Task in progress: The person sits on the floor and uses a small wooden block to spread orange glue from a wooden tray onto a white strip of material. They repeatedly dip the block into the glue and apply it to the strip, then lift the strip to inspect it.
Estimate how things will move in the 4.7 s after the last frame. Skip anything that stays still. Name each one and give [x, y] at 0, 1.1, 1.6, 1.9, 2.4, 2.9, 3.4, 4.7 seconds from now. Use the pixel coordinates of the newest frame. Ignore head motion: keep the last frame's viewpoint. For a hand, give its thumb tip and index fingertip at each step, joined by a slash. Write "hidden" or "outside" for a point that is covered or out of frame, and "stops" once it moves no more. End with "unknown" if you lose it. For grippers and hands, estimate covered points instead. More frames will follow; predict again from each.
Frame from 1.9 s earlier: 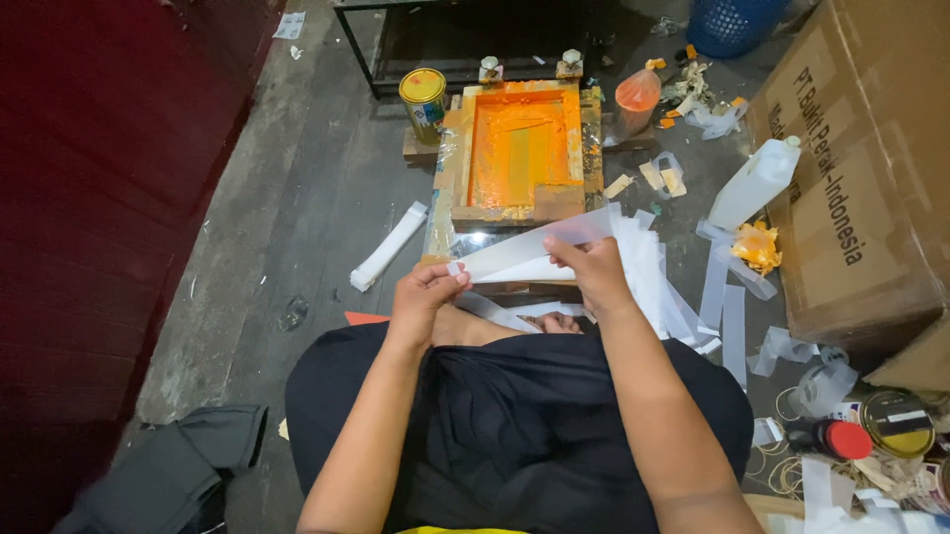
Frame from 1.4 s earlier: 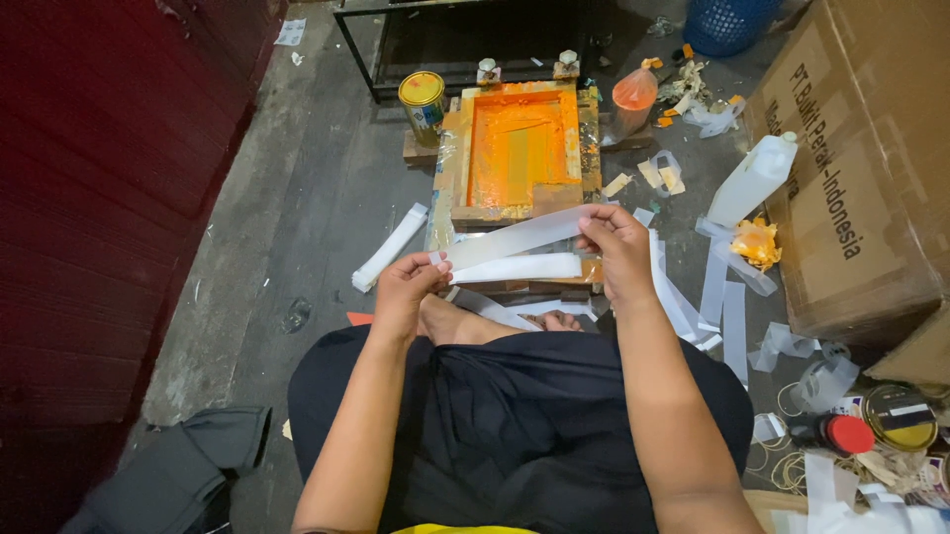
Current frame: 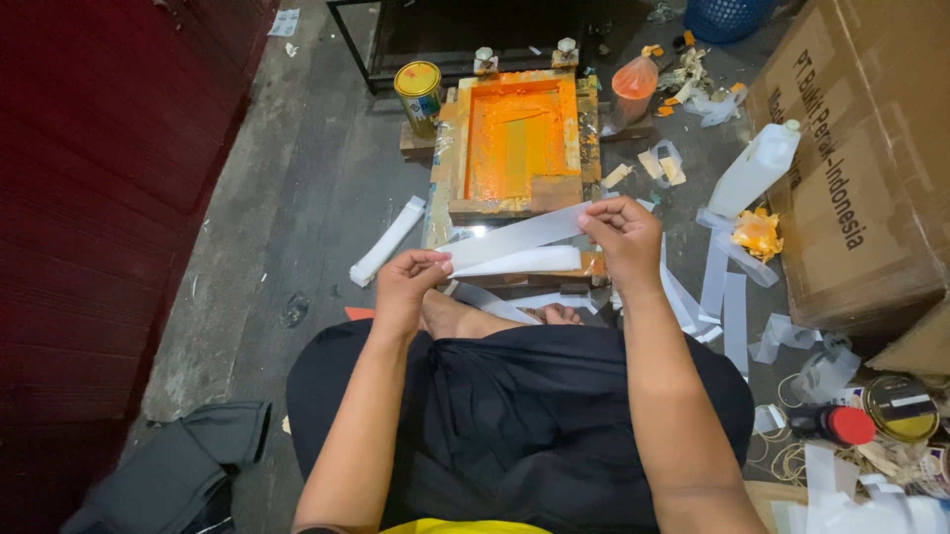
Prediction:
translucent white plastic strip: [517, 237] [509, 239] [509, 229] [503, 235] [498, 237] [519, 224] [530, 218] [535, 214]
left hand: [454, 265]/[444, 253] [452, 264]/[428, 246] [449, 251]/[456, 219] [512, 243]/[507, 213] [538, 227]/[530, 205] [500, 225]/[495, 208] [467, 228]/[466, 221] [456, 230]/[453, 213]
right hand: [581, 218]/[591, 210] [578, 219]/[588, 210] [583, 214]/[593, 207] [573, 219]/[583, 213] [569, 223]/[577, 215] [593, 213]/[603, 205] [608, 206]/[619, 199] [632, 218]/[617, 209]

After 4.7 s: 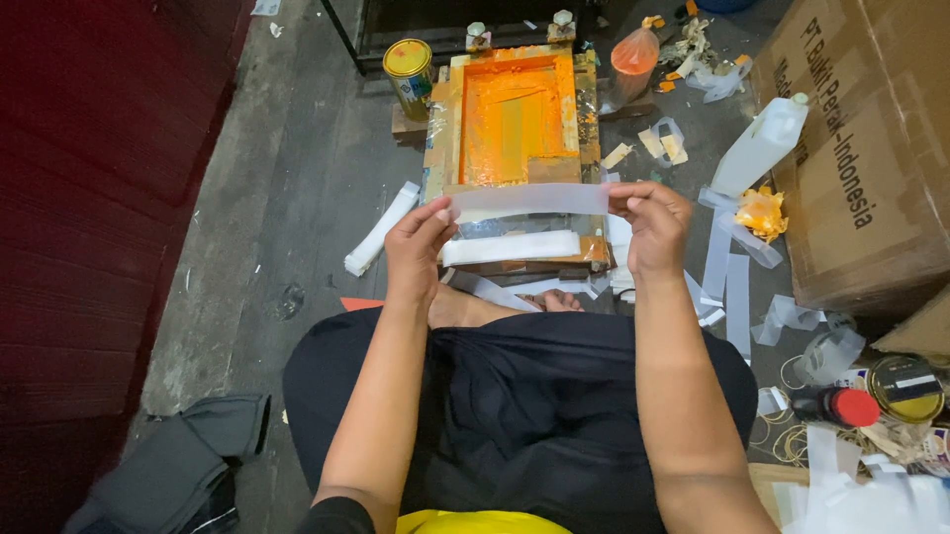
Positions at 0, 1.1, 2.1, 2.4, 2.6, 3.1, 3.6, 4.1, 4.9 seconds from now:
translucent white plastic strip: [528, 199] [570, 223] [518, 208] [501, 204] [500, 201] [479, 216] [480, 218] [482, 187] [465, 192]
left hand: [447, 217]/[444, 199] [494, 229]/[481, 223] [443, 213]/[425, 210] [429, 209]/[404, 207] [442, 212]/[423, 185] [522, 224]/[505, 199] [431, 217]/[425, 207] [457, 248]/[448, 226] [484, 255]/[480, 239]
right hand: [630, 201]/[615, 191] [531, 234]/[525, 217] [569, 202]/[572, 184] [581, 200]/[580, 184] [586, 198]/[585, 183] [549, 221]/[555, 210] [565, 215]/[569, 204] [517, 107]/[519, 69] [449, 178]/[453, 142]

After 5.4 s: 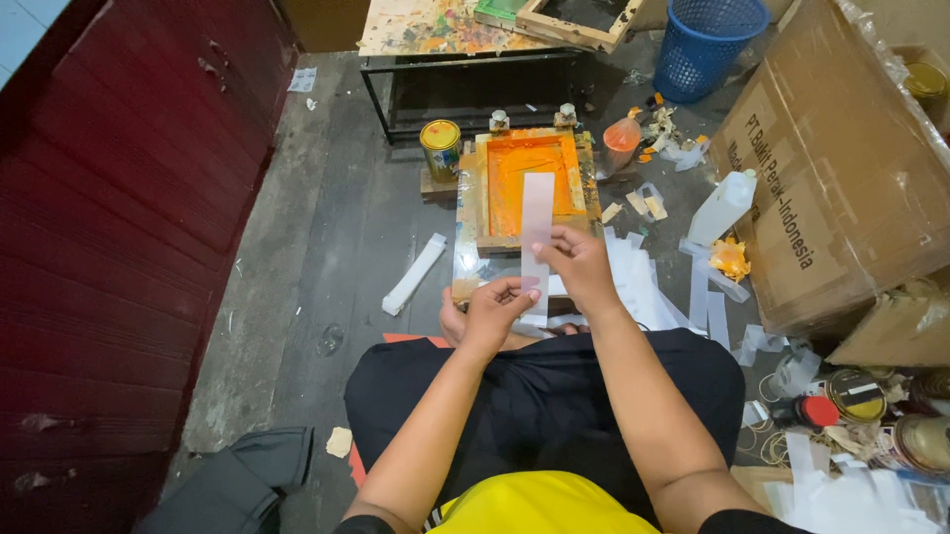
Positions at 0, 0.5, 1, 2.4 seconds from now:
translucent white plastic strip: [536, 246] [531, 245] [527, 256] [522, 223]
left hand: [540, 293]/[535, 283] [536, 296]/[532, 283] [541, 269]/[544, 256] [524, 284]/[527, 277]
right hand: [532, 246]/[531, 234] [526, 173]/[524, 157] [522, 181]/[522, 166] [520, 146]/[517, 134]

